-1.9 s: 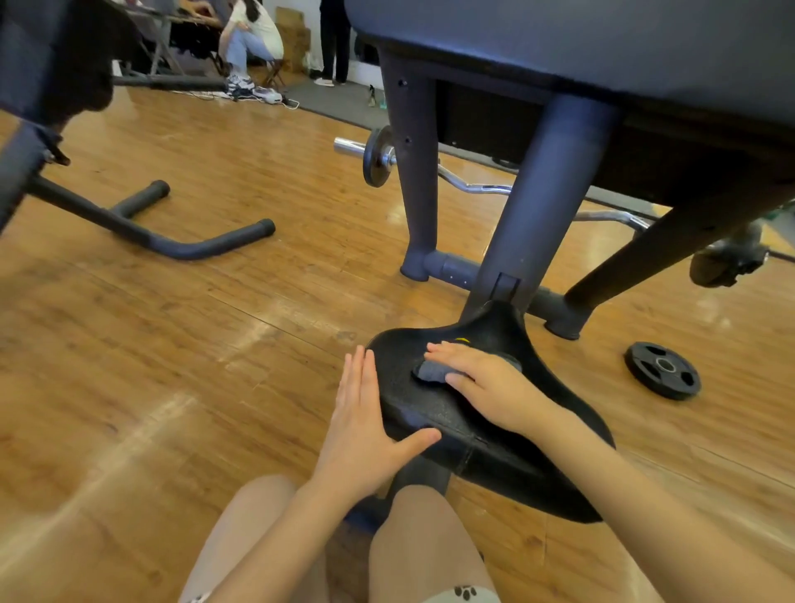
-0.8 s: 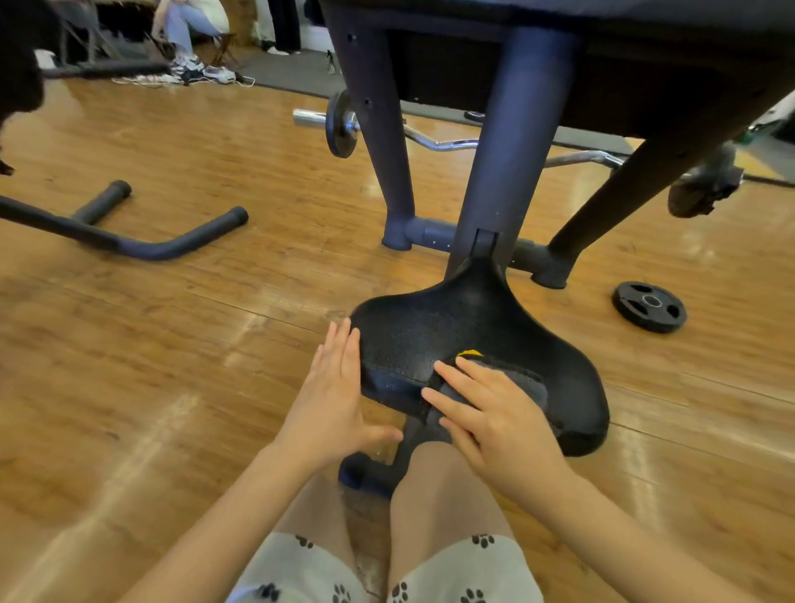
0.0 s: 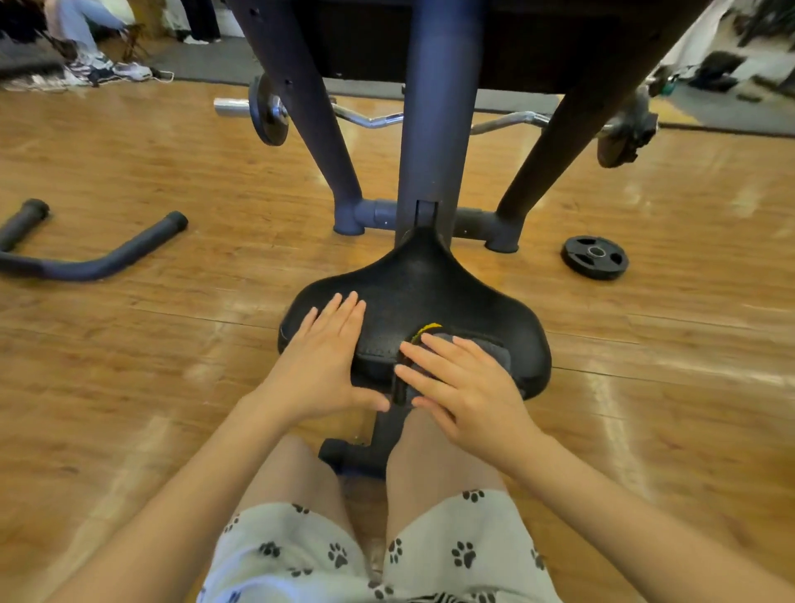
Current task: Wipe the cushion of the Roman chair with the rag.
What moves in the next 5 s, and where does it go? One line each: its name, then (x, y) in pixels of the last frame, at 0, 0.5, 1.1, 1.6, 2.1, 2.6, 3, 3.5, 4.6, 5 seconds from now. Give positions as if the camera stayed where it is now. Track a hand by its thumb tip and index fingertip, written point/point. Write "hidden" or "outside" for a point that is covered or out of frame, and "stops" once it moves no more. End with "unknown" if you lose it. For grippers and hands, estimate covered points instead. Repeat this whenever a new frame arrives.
gray rag with yellow patch: (455, 362) (494, 367) (540, 358) (540, 329) (467, 276) (481, 283) (448, 244) (418, 237) (372, 272) (312, 306)
left hand: (396, 401)/(364, 289) (406, 318)/(392, 284) (484, 331)/(450, 284) (476, 333)/(443, 297) (467, 346)/(435, 316) (478, 334)/(447, 288) (477, 335)/(447, 286) (475, 333)/(446, 280) (372, 369)/(268, 304) (364, 369)/(254, 319)
right hand: (417, 394)/(400, 363) (456, 393)/(443, 361) (538, 343)/(525, 314) (526, 297)/(515, 299) (445, 235)/(434, 256) (464, 257)/(449, 262) (430, 215)/(417, 227) (375, 226)/(397, 242) (296, 271)/(318, 282) (272, 309)/(291, 323)

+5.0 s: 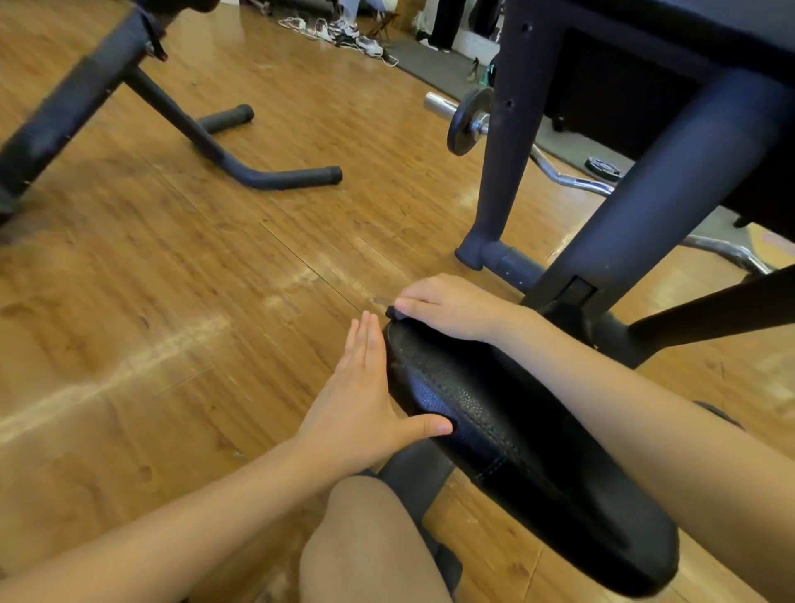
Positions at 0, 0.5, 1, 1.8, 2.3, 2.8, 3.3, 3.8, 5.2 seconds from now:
gray rag with yellow patch: (429, 321) (425, 331) (459, 356) (564, 441) (582, 416) (624, 370) (640, 414) (649, 444) (437, 336)
left hand: (454, 426)/(373, 302) (429, 420)/(356, 293) (401, 457)/(407, 307) (448, 433)/(447, 303) (471, 389)/(455, 322) (497, 389)/(471, 359) (484, 396)/(474, 359) (482, 393)/(475, 357) (389, 429)/(387, 284)
right hand: (392, 302)/(398, 324) (384, 356)/(368, 337) (408, 405)/(381, 386) (499, 479)/(488, 389) (542, 431)/(528, 369) (678, 351)/(598, 346) (626, 365)/(609, 367) (622, 405)/(598, 419) (373, 364)/(366, 312)

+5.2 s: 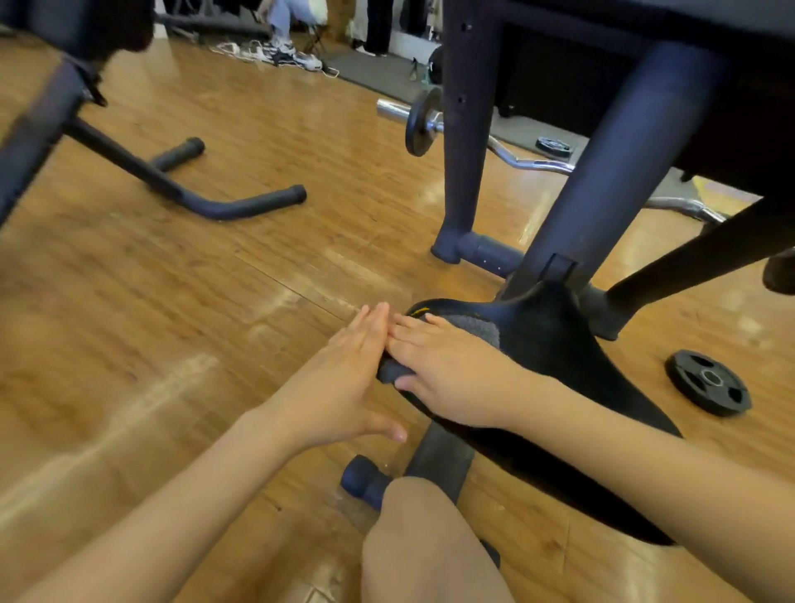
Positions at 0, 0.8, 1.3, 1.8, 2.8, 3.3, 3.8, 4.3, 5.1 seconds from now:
gray rag with yellow patch: (441, 336) (571, 299) (589, 333) (548, 340) outside (159, 25) outside outside outside
left hand: (413, 434)/(384, 294) (464, 411)/(430, 305) (476, 372)/(445, 298) (467, 348)/(432, 294) unknown
right hand: (386, 374)/(368, 325) (549, 265)/(543, 270) (571, 307)/(568, 293) (552, 347)/(547, 316) outside outside/(179, 52) outside outside outside

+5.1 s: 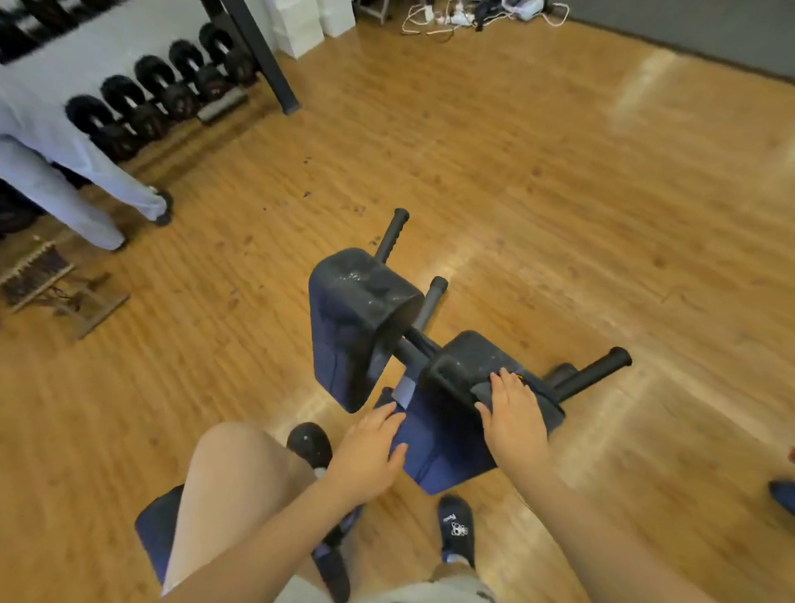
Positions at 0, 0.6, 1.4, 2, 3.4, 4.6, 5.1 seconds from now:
gray rag with yellow patch: (494, 393) (492, 392) (486, 403) (448, 370) (513, 403) (520, 420) (444, 368)
left hand: (407, 435)/(403, 400) (416, 385)/(449, 358) (382, 332)/(398, 311) stops
right hand: (480, 416)/(497, 388) (474, 381)/(499, 365) (457, 390)/(486, 378) (423, 365)/(438, 346) (506, 375)/(514, 376) (522, 411)/(535, 410) (434, 363)/(451, 349)

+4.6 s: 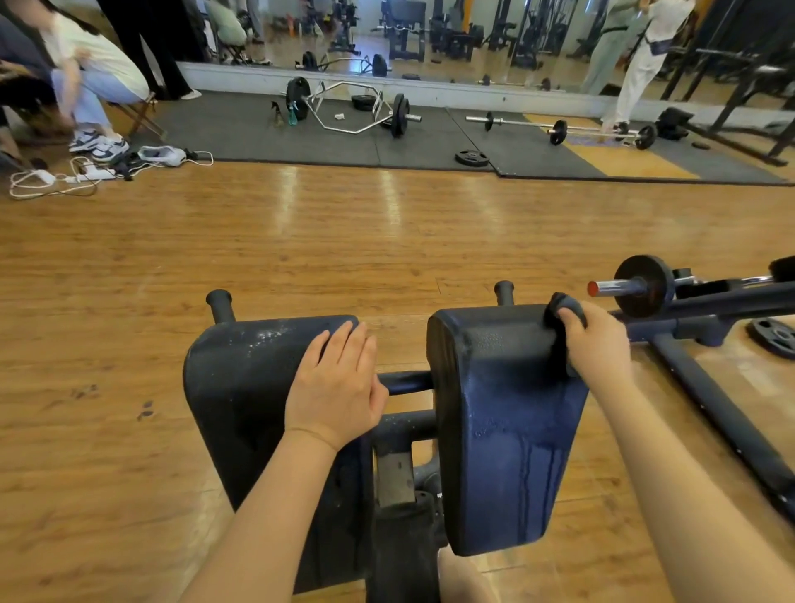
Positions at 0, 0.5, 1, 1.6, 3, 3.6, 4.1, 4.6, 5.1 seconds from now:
gray rag with yellow patch: (565, 326) (488, 326) (569, 345) (534, 369) (570, 409) (508, 397) (505, 404) (530, 420) (541, 441)
left hand: (371, 370)/(359, 342) (371, 371)/(359, 343) (372, 372)/(358, 345) (372, 372)/(359, 347) (373, 373)/(359, 346) (373, 447)/(340, 349) (353, 454)/(336, 348) stops
right hand: (566, 309)/(562, 308) (476, 328)/(474, 304) (565, 378)/(548, 330) (525, 403)/(492, 363) (554, 430)/(530, 393) (487, 442)/(465, 396) (499, 452)/(463, 408) (530, 471)/(489, 427) (555, 495)/(510, 443)

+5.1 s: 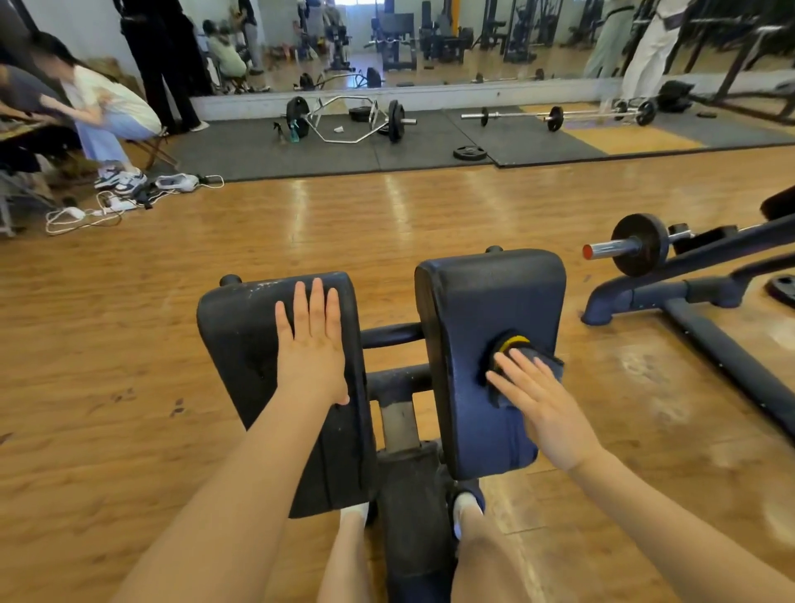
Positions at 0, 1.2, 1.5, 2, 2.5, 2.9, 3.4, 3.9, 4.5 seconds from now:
gray rag with yellow patch: (522, 366) (486, 411) (557, 421) (547, 433) (500, 444) (492, 456) (524, 421) (476, 343) (425, 257)
right hand: (541, 415)/(491, 368) (506, 476)/(450, 439) (575, 457)/(527, 428) (585, 486)/(519, 443) (544, 494)/(486, 473) (510, 505)/(472, 495) (565, 479)/(512, 455) (476, 380)/(456, 334) (430, 285)/(409, 262)

